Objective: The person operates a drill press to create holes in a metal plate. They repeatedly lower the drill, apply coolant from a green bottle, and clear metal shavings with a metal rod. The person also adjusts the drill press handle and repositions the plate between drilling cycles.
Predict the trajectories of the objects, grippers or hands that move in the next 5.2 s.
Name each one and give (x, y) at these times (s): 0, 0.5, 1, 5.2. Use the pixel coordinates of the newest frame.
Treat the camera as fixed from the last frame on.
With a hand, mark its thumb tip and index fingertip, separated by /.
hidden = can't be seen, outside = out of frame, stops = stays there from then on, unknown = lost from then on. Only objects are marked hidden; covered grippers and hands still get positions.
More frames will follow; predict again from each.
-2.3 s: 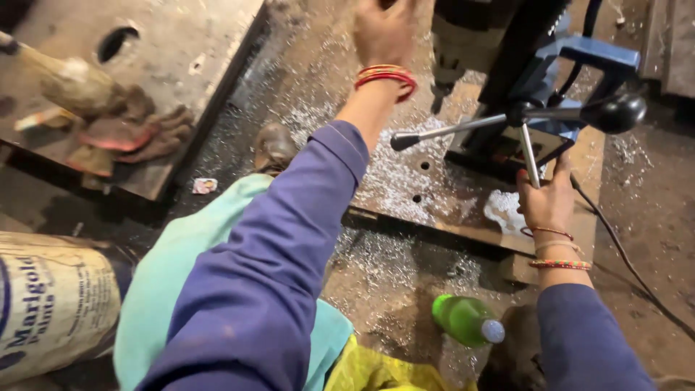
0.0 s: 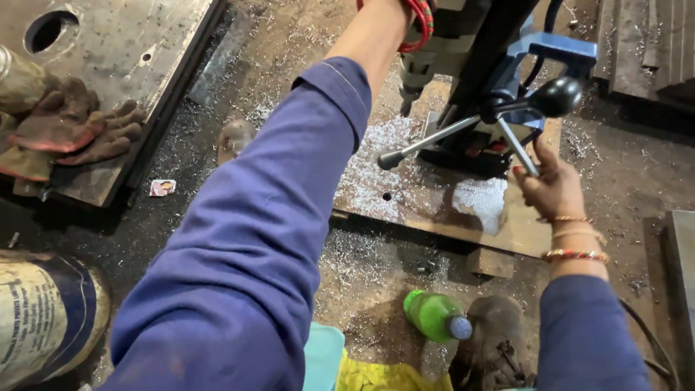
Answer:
blue and black magnetic drill press: (480, 81) (483, 76) (487, 75) (491, 67)
right hand: (515, 170)/(533, 138) (513, 174)/(537, 142) (575, 95)/(594, 92) (665, 136)/(602, 137)

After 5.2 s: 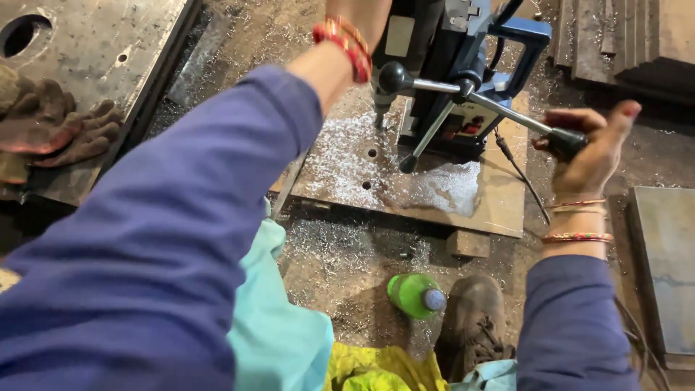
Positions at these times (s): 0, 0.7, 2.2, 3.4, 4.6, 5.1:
left hand: outside (432, 36)/(433, 63) (435, 36)/(434, 55) (418, 96)/(391, 102) outside/(481, 10) unknown
right hand: (614, 116)/(559, 121) (471, 133)/(493, 86) (454, 134)/(501, 86) (538, 73)/(545, 70) (496, 132)/(473, 149) (570, 114)/(552, 123)

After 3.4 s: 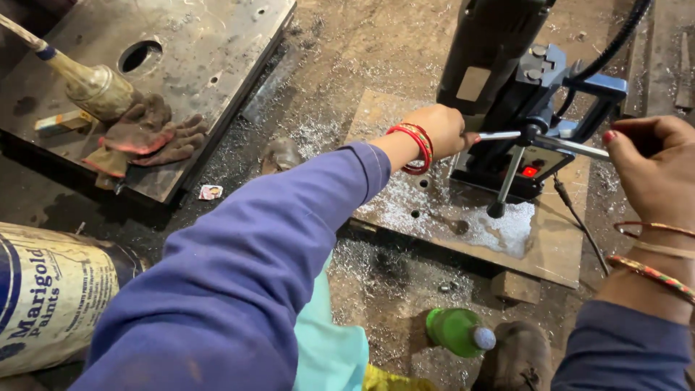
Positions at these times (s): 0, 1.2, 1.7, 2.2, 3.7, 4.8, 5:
three-spoke drill feed handle: (529, 134) (520, 135) (515, 137) (525, 138) (522, 139) (536, 147) (536, 147)
left hand: (479, 140)/(450, 143) (582, 69)/(563, 76) unknown
right hand: (607, 131)/(614, 129) (551, 180)/(525, 194) (634, 171)/(614, 177) outside/(666, 152) outside/(668, 160) (575, 173)/(552, 193) (574, 175)/(551, 193)

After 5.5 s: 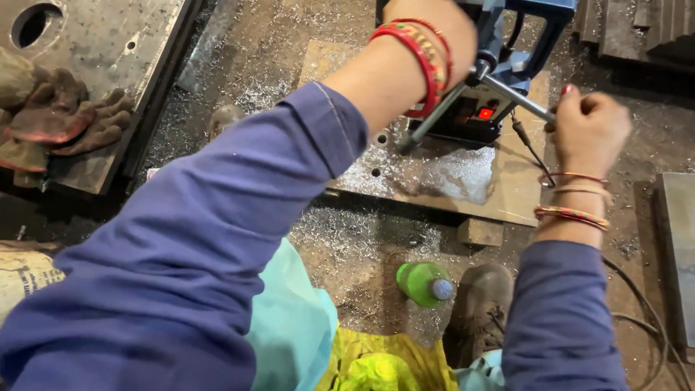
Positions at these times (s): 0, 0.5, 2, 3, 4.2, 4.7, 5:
left hand: (450, 55)/(443, 52) (422, 85)/(396, 90) stops
right hand: (570, 88)/(561, 111) (538, 88)/(571, 82) (541, 76)/(565, 82) (550, 61)/(570, 71) (550, 61)/(573, 67) stops

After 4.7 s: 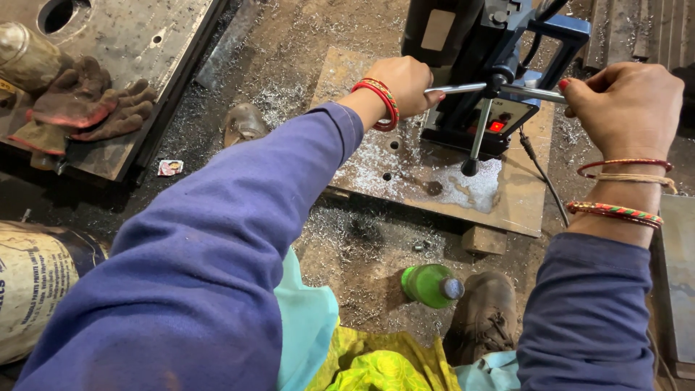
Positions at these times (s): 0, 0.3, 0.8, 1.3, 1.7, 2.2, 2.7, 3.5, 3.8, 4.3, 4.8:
green plastic coolant bottle: (430, 285) (430, 285) (430, 285) (430, 285) (430, 285) (429, 285) (423, 283) (401, 243) (398, 237) (402, 229) (403, 227)
left hand: (442, 96)/(417, 98) (442, 97)/(418, 99) (441, 97)/(418, 96) (444, 96)/(423, 92) (445, 90)/(424, 86) (442, 92)/(420, 89) stops
right hand: (568, 81)/(587, 89) (568, 82)/(590, 89) (570, 81)/(591, 89) (599, 62)/(602, 87) (513, 185)/(508, 185) (444, 302)/(440, 248) (423, 307)/(425, 259) (400, 261)/(408, 242) (399, 244)/(402, 235) (404, 233)/(409, 231) (403, 231)/(408, 228)

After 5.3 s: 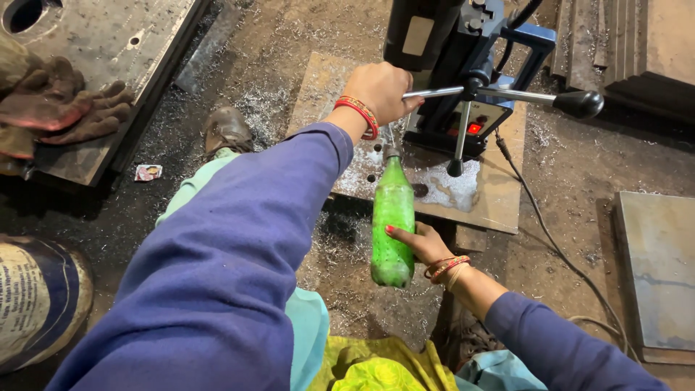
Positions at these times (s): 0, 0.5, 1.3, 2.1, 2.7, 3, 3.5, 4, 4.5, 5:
green plastic coolant bottle: (393, 225) (394, 225) (386, 235) (384, 241) stops
left hand: (421, 100)/(400, 97) (421, 100)/(400, 97) (422, 101)/(398, 100) (423, 102)/(399, 98) (424, 101)/(399, 99) (425, 102)/(402, 100) (423, 102)/(399, 101) (424, 101)/(397, 98) (425, 93)/(401, 78) (397, 75)/(389, 26)
right hand: (391, 230)/(394, 229) (392, 230)/(396, 227) (374, 252)/(392, 239) (405, 262)/(417, 238) (535, 91)/(550, 88) (529, 97)/(540, 107) (521, 95)/(536, 93) stops

